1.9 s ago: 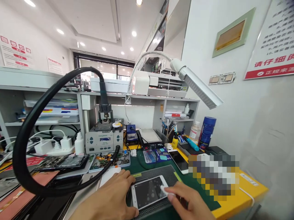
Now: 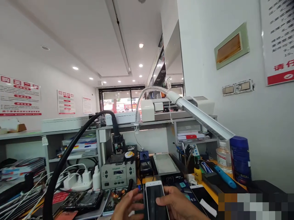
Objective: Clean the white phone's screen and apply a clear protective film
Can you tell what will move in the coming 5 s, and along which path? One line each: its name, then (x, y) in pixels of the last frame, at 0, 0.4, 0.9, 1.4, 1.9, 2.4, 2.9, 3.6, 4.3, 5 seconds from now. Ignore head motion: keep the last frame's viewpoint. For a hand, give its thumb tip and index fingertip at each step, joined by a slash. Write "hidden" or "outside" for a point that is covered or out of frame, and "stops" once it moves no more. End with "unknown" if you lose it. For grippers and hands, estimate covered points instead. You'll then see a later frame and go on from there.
white smartphone: (156, 202) (153, 215) outside outside outside outside outside outside outside outside
clear protective film: hidden hidden (149, 218) (151, 218) outside outside outside outside (153, 219) (169, 204)
left hand: (131, 187)/(138, 189) (146, 193)/(164, 209) (142, 196)/(162, 205) (145, 198)/(163, 208) (148, 201)/(164, 210) (148, 202)/(163, 214) (149, 203)/(165, 215) (149, 202)/(166, 212) (150, 204)/(166, 212) (142, 201)/(164, 214)
right hand: (155, 201)/(152, 196) (152, 199)/(151, 194) (160, 186)/(158, 186) (159, 185)/(156, 184) (159, 187)/(156, 186) (160, 191)/(156, 187) (160, 195)/(155, 191) (159, 196)/(152, 194) (161, 200)/(155, 201) (180, 178)/(177, 172)

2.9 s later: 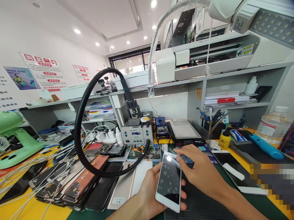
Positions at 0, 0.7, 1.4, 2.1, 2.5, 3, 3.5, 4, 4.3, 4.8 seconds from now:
white smartphone: (170, 182) (170, 182) (170, 181) (169, 179) (182, 195) stops
clear protective film: (170, 180) (170, 180) (171, 178) (192, 169) (203, 144) (199, 146) (201, 144) (204, 143) (202, 143) (181, 154)
left hand: (166, 161)/(184, 173) (167, 161)/(184, 171) (167, 162)/(185, 171) (159, 159)/(182, 172) (172, 166)/(198, 192) (173, 186)/(191, 214) (165, 199)/(165, 189) (179, 160)/(177, 152) (165, 155)/(163, 153) (166, 159)/(173, 161)
right hand: (179, 157)/(173, 152) (178, 158)/(170, 156) (182, 164)/(174, 163) (213, 147)/(207, 140) (220, 133)/(218, 126) (218, 134)/(215, 128) (220, 133)/(218, 127) (223, 132)/(222, 127) (223, 132)/(222, 126) (208, 138)/(204, 132)

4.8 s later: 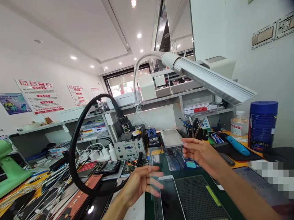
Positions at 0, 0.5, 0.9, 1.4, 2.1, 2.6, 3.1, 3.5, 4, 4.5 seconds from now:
clear protective film: (164, 160) (161, 178) stops
left hand: (153, 167)/(160, 169) (154, 174)/(162, 176) (154, 176)/(163, 178) (154, 174)/(163, 176) (152, 174)/(162, 174) (153, 174)/(162, 174) (153, 174)/(163, 172) (153, 174)/(163, 172) (153, 174)/(164, 173) (155, 179)/(163, 176)
right hand: (183, 144)/(181, 139) (169, 155)/(167, 154) stops

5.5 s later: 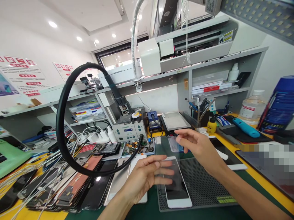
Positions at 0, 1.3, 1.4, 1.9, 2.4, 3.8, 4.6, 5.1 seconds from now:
clear protective film: (168, 163) (167, 165) (167, 165) (167, 168) (168, 173) (170, 166) (179, 160) (182, 161)
left hand: (161, 163)/(167, 158) (160, 163)/(167, 158) (161, 163)/(167, 158) (163, 162)/(168, 162) (167, 164)/(171, 167) (168, 167)/(169, 173) (170, 172)/(169, 174) (178, 177)/(173, 184)
right hand: (176, 137)/(174, 134) (168, 144)/(167, 149) (166, 147)/(165, 149) (161, 158)/(162, 161) (161, 160)/(162, 165) (174, 138)/(177, 147) (182, 129)/(181, 135) (184, 128)/(184, 134)

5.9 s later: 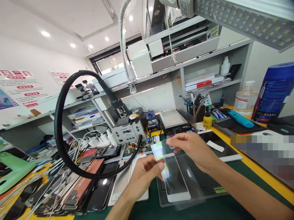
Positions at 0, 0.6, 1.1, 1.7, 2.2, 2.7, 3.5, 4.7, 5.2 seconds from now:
clear protective film: (175, 172) (158, 163) (144, 153) (147, 158) (148, 159) (151, 151) (186, 113) (188, 121) hidden
left hand: (165, 164)/(167, 167) (152, 154)/(154, 149) (137, 147)/(137, 145) (143, 150)/(145, 154) (149, 151)/(151, 154) (136, 144)/(144, 150) (139, 147)/(144, 155) (148, 152)/(150, 157) (146, 151)/(148, 151)
right hand: (167, 140)/(170, 149) (157, 160)/(164, 169) (162, 167)/(162, 169) (152, 164)/(158, 175) (158, 172)/(157, 174) (164, 153)/(173, 161) (193, 121)/(195, 119) (191, 121)/(193, 118) (187, 122)/(194, 132)

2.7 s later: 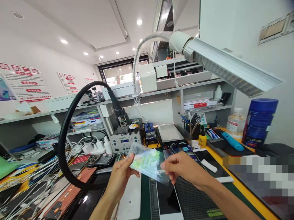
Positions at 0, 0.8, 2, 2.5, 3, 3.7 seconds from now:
white smartphone: (169, 197) (169, 197) (169, 197) (169, 197) (169, 197) (163, 191)
clear protective film: (148, 163) (182, 129) (184, 137) hidden hidden hidden
left hand: (135, 154)/(141, 162) (138, 158)/(140, 167) (145, 164)/(146, 169) (143, 163)/(144, 164) (128, 153)/(127, 153) (131, 159)/(132, 158)
right hand: (160, 166)/(168, 176) (189, 138)/(191, 136) (187, 138)/(189, 135) (183, 138)/(189, 149) (167, 160)/(171, 156) (159, 217)/(167, 184)

